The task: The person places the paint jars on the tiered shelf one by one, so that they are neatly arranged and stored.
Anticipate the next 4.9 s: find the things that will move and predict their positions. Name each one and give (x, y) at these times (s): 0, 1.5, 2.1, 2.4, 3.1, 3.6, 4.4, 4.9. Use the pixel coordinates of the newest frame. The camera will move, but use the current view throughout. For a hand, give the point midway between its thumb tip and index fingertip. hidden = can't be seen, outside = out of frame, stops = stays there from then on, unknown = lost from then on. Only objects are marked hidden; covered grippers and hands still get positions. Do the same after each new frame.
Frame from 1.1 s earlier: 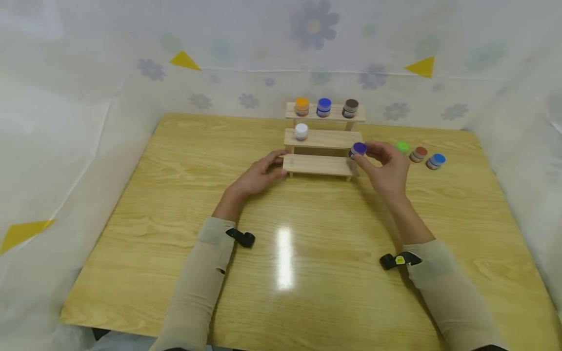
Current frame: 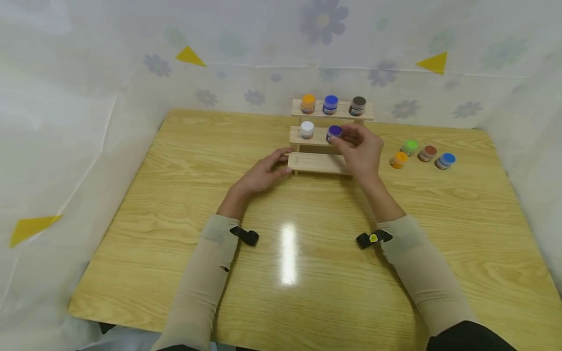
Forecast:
orange-lidded paint jar: (399, 160) (399, 160) (396, 157) (388, 155) (382, 146) (380, 138) (358, 135) (358, 134)
right hand: (338, 132) (400, 165) (399, 157) (392, 151) (384, 142) (381, 136) (361, 132) (365, 134)

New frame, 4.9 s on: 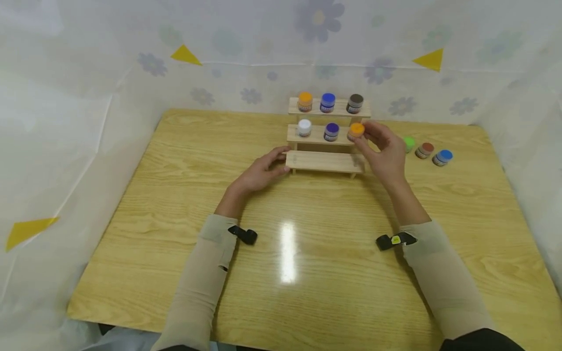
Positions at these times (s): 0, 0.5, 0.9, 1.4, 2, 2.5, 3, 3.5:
light blue-lidded paint jar: (443, 157) (443, 157) (443, 157) (443, 157) (443, 157) (444, 158) (428, 165) (404, 168)
right hand: (363, 132) (383, 146) (411, 161) (436, 162) (455, 160) (449, 154) (436, 161) (411, 164)

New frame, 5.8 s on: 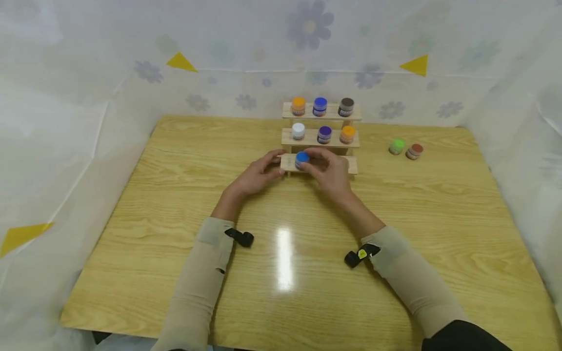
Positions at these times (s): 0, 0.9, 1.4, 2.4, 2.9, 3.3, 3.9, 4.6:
reddish-brown-lidded paint jar: (414, 151) (414, 151) (414, 151) (414, 151) (414, 151) (416, 150) (407, 157) (383, 159)
right hand: (305, 158) (318, 159) (344, 160) (418, 155) (424, 151) (420, 146) (413, 154) (386, 156)

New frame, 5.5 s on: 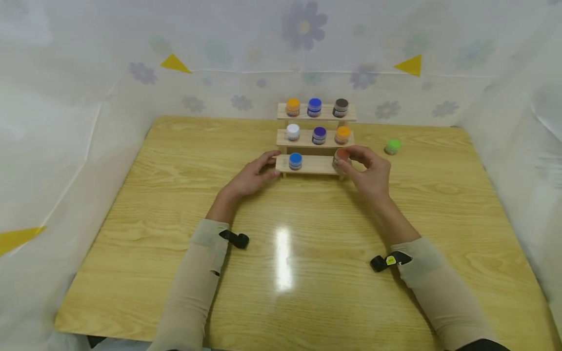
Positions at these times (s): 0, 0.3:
reddish-brown-lidded paint jar: (341, 158) (328, 160)
right hand: (346, 155) (332, 157)

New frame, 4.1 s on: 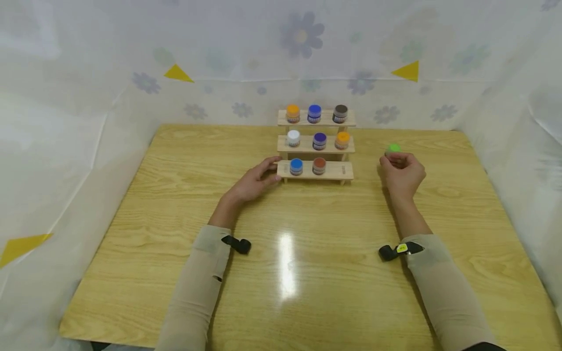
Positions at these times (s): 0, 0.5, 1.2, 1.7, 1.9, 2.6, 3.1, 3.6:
green-lidded paint jar: (393, 151) (393, 151) (391, 148) (386, 150) (381, 151) (370, 157) (361, 159) (349, 164)
right hand: (388, 156) (401, 149) (397, 146) (393, 146) (388, 147) (378, 156) (369, 160) (357, 164)

